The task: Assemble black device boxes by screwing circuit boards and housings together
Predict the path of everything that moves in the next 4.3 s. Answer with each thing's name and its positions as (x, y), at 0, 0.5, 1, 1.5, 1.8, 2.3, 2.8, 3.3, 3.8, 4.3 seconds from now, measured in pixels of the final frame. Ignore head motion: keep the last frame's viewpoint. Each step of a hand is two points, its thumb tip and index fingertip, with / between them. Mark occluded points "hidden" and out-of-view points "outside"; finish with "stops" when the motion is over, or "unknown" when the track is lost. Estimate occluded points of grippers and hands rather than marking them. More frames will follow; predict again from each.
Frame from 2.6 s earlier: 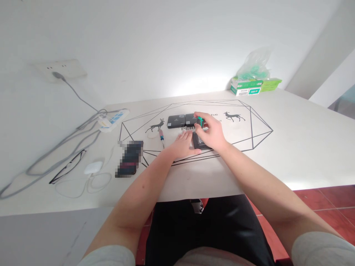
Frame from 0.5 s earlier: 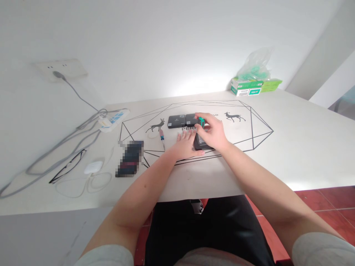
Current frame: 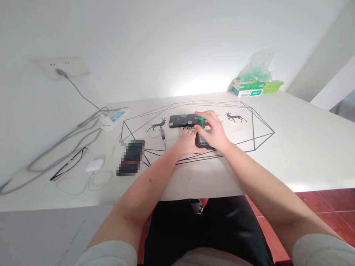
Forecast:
left hand: (206, 151)/(201, 128) (204, 152)/(192, 130) (205, 151)/(191, 131) unknown

